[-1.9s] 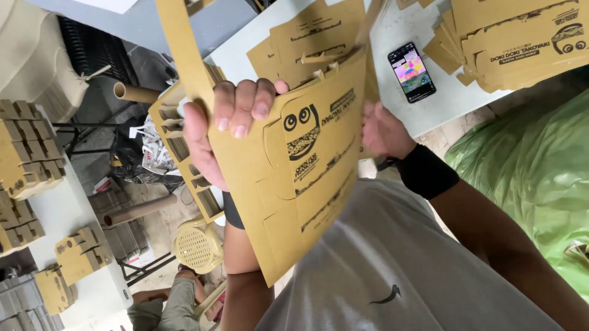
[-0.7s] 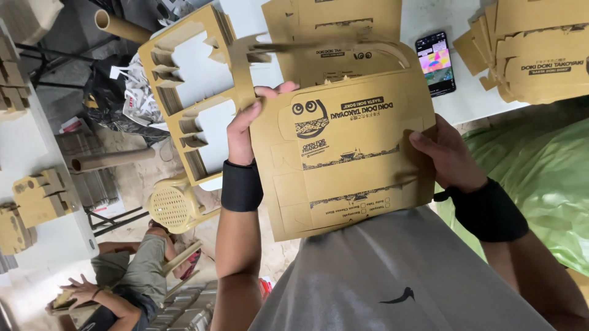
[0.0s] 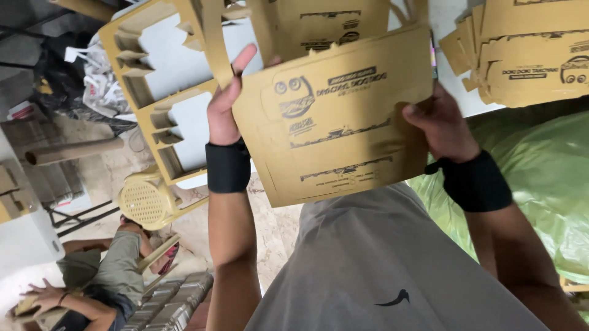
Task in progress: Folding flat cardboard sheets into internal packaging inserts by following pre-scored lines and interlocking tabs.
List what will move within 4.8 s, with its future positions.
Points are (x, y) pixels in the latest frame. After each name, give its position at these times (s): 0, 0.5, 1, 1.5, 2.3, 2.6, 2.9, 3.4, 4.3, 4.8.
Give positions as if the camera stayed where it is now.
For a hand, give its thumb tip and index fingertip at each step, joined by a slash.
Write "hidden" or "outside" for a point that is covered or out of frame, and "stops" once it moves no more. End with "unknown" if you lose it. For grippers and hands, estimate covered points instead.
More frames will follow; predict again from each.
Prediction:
left hand: (236, 79)/(252, 49) (294, 105)/(281, 104) (311, 159)/(294, 152) (317, 180)/(299, 167) (318, 180)/(304, 172) (319, 180)/(302, 167) (321, 182)/(300, 164) (309, 172)/(300, 165) (309, 172)/(301, 165) (316, 182)/(302, 168)
right hand: (406, 110)/(404, 78) (377, 117)/(382, 112) (377, 115)/(384, 111) (378, 111)/(397, 105) (393, 154)/(383, 123) (395, 153)/(385, 125) (395, 151)/(402, 112) (398, 143)/(402, 117) (399, 143)/(401, 118) (398, 158)/(402, 116)

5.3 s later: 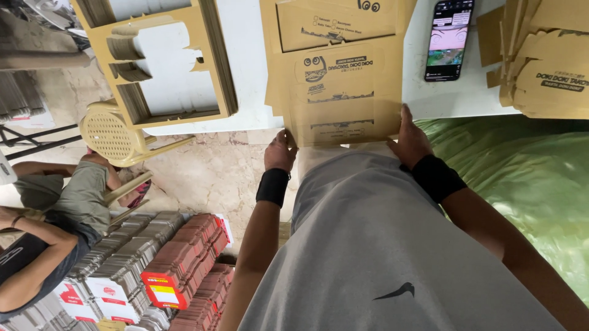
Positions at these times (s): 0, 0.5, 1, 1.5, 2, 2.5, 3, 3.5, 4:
stack of printed die-cut cardboard sheets: (341, 76) (339, 77) (339, 76) (339, 78) (342, 80) (338, 82) (329, 80) (332, 80) (340, 81)
left hand: (297, 150)/(285, 134) (294, 150)/(284, 135) (296, 149)/(287, 135) (299, 140)/(289, 133) (298, 130)/(290, 134) (298, 131)/(291, 135) (290, 124)/(284, 126) (293, 130)/(284, 129) (300, 145)/(292, 142)
right hand: (387, 140)/(405, 104) (390, 137)/(403, 109) (395, 124)/(400, 113) (396, 126)/(401, 114) (401, 127)/(401, 114) (306, 126)/(319, 134) (284, 121)/(302, 133) (300, 125)/(308, 131) (297, 115)/(308, 123)

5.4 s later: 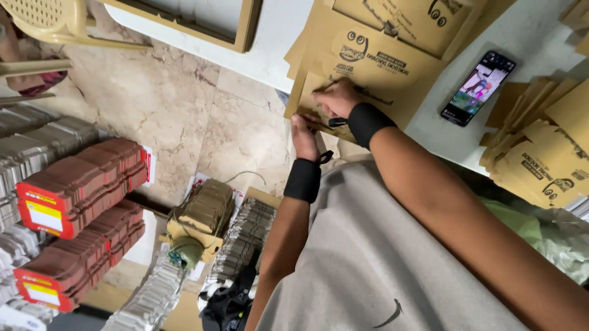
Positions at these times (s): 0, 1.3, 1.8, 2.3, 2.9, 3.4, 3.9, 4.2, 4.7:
stack of printed die-cut cardboard sheets: (368, 75) (361, 61) (363, 58) (350, 66) (355, 63) (363, 56) (370, 62) (363, 62) (355, 59)
left hand: (294, 115)/(311, 117) (279, 97)/(269, 99) (288, 87)/(276, 87) (278, 90)/(269, 68) (356, 137)/(398, 96) (361, 132)/(404, 93) (351, 128)/(398, 94) (350, 114)/(396, 94) (366, 127)/(397, 86)
right hand: (309, 98)/(319, 110) (319, 110)/(335, 118) (337, 99)/(344, 115) (371, 145)/(354, 148) (367, 140)/(347, 145) (366, 141)/(346, 147) (394, 133)/(368, 141) (379, 151)/(361, 151) (367, 131)/(367, 136)

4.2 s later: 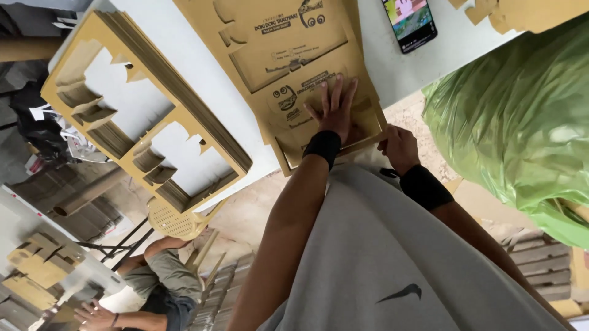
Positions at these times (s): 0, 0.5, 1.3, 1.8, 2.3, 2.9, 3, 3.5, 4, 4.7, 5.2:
stack of printed die-cut cardboard sheets: (311, 94) (306, 96) (316, 97) (318, 96) (319, 93) (316, 96) (318, 97) (323, 98) (321, 103) (326, 100) (332, 100)
left hand: (346, 123)/(354, 82) (364, 120)/(347, 80) (341, 118)/(322, 89) (276, 121)/(264, 116) (277, 116)/(269, 105) (270, 114)/(259, 112) (270, 115)/(263, 113) (281, 119)/(263, 111) (270, 111)/(268, 114) (283, 116)/(276, 117) (291, 131)/(288, 123)
right hand: (390, 127)/(378, 141) (370, 120)/(375, 122) (376, 120)/(384, 123) (368, 119)/(388, 101) (371, 114)/(392, 98) (377, 110)/(391, 96) (379, 109)/(392, 95) (369, 116)/(377, 109) (371, 124)/(376, 114) (282, 120)/(299, 126) (310, 121)/(316, 121)

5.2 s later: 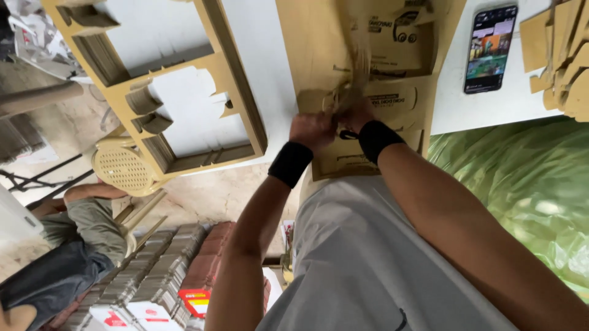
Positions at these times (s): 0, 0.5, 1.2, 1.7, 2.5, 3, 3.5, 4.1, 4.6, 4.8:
left hand: (330, 125)/(330, 116) (311, 129)/(307, 109) (317, 120)/(310, 106) (315, 130)/(315, 125) (328, 110)/(307, 115) (334, 114)/(322, 112) (324, 136)/(305, 117) (336, 138)/(314, 116) (331, 125)/(318, 123) (325, 125)/(311, 120)
right hand: (340, 120)/(350, 122) (336, 114)/(343, 124) (318, 124)/(336, 137) (325, 120)/(335, 130) (324, 126)/(336, 131) (338, 131)/(341, 137) (327, 145)/(339, 156) (333, 145)/(348, 154) (341, 145)/(347, 151) (334, 147)/(345, 153)

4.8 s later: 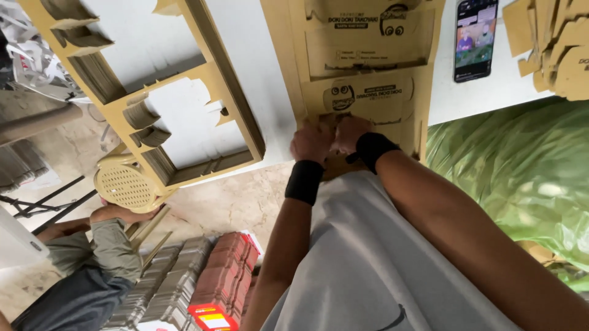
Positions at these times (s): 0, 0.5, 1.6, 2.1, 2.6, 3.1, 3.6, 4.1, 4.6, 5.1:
left hand: (323, 126)/(308, 122) (323, 116)/(315, 101) (323, 116)/(304, 96) (338, 90)/(316, 90) (327, 72)/(326, 72) (357, 65)/(359, 83) (327, 82)/(324, 80) (311, 88)/(295, 76) (330, 117)/(308, 96) (420, 138)/(408, 78)
right hand: (333, 147)/(344, 152) (334, 147)/(342, 149) (333, 139)/(348, 147) (338, 99)/(356, 118) (342, 97)/(350, 113) (361, 133)/(369, 128) (331, 96)/(352, 114) (336, 92)/(352, 114) (377, 94)/(382, 110) (429, 117)/(431, 117)

